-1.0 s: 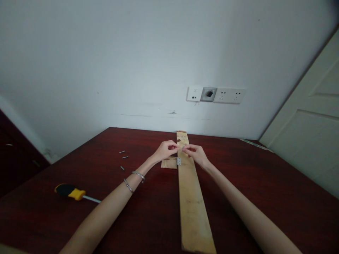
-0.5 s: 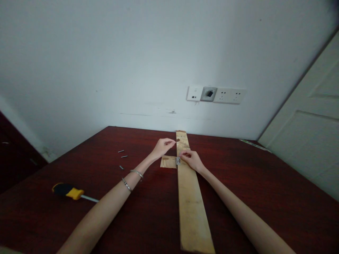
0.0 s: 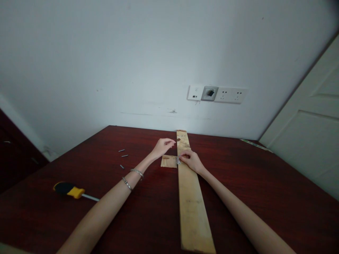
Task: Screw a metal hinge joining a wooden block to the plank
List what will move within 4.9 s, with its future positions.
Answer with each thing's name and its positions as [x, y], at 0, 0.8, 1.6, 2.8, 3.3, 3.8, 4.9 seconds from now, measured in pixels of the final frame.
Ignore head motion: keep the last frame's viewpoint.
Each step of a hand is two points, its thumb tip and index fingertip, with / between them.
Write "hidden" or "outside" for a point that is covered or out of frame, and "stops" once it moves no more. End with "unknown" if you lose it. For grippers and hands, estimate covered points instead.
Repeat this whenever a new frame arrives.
small metal screw: [122, 150] [122, 150] [121, 151] [181, 144] [181, 145] [182, 150] [180, 162]
left hand: [174, 143]/[176, 144] [164, 131]/[166, 131] [117, 152]/[119, 153] [181, 147]/[181, 147] [181, 147]/[182, 148] [176, 148]/[178, 147] [167, 141]/[167, 143]
right hand: [180, 156]/[179, 157] [185, 151]/[183, 153] [185, 154]/[183, 156] [185, 150]/[184, 151] [183, 147]/[182, 146] [183, 151]/[183, 152] [180, 162]/[180, 162]

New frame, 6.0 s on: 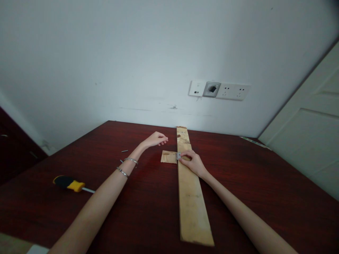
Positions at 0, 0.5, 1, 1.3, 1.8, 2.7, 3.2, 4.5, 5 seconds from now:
small metal screw: [124, 150] [124, 150] [124, 150] [124, 150] [125, 152] [177, 143] [185, 145] [177, 146] [177, 148]
left hand: [168, 139]/[168, 142] [169, 137]/[170, 139] [159, 126]/[159, 127] [133, 139]/[134, 137] [121, 152]/[122, 153] [176, 144]/[175, 146] [183, 148]/[183, 149] [172, 167]/[173, 155] [172, 166]/[172, 155]
right hand: [180, 159]/[180, 157] [189, 153]/[187, 153] [193, 151]/[191, 151] [194, 151]/[191, 152] [192, 152]/[190, 154] [190, 151]/[188, 151] [186, 148]/[185, 146] [178, 147]/[177, 147] [177, 148]/[177, 148]

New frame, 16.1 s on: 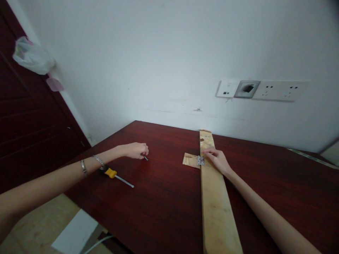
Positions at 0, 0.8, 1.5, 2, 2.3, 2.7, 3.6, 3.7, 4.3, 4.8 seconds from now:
small metal screw: [146, 157] [172, 148] [207, 142] [205, 144] [204, 145] [208, 147] [201, 157] stops
left hand: [142, 157]/[145, 158] [170, 150]/[170, 150] [205, 145]/[205, 145] [205, 147]/[205, 146] [205, 148]/[205, 148] [195, 170]/[199, 149] [196, 169]/[194, 157] stops
right hand: [205, 153]/[201, 154] [208, 148]/[206, 148] [210, 144]/[209, 144] [207, 145]/[207, 145] [206, 146]/[206, 147] [208, 146]/[208, 147] [201, 157]/[201, 157] [201, 157]/[200, 158] [200, 160]/[199, 160] [200, 161]/[199, 161]

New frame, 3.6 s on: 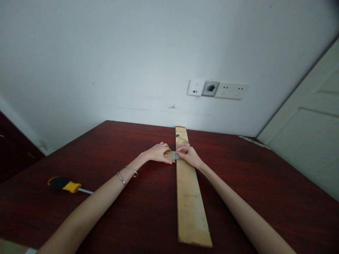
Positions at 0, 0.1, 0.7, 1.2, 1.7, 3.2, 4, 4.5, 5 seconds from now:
left hand: [172, 165]/[170, 153] [172, 165]/[170, 153] [172, 165]/[170, 153] [172, 164]/[171, 153] [172, 164]/[172, 152] [172, 164]/[171, 153] [172, 164]/[172, 148] [145, 149]/[147, 144] [71, 182]/[86, 173]
right hand: [176, 153]/[176, 153] [176, 153]/[175, 154] [175, 156]/[175, 156] [175, 157]/[175, 157] [175, 157]/[174, 157] [174, 153]/[173, 151] [184, 142]/[181, 145] [193, 144]/[190, 147] [191, 146]/[189, 148]

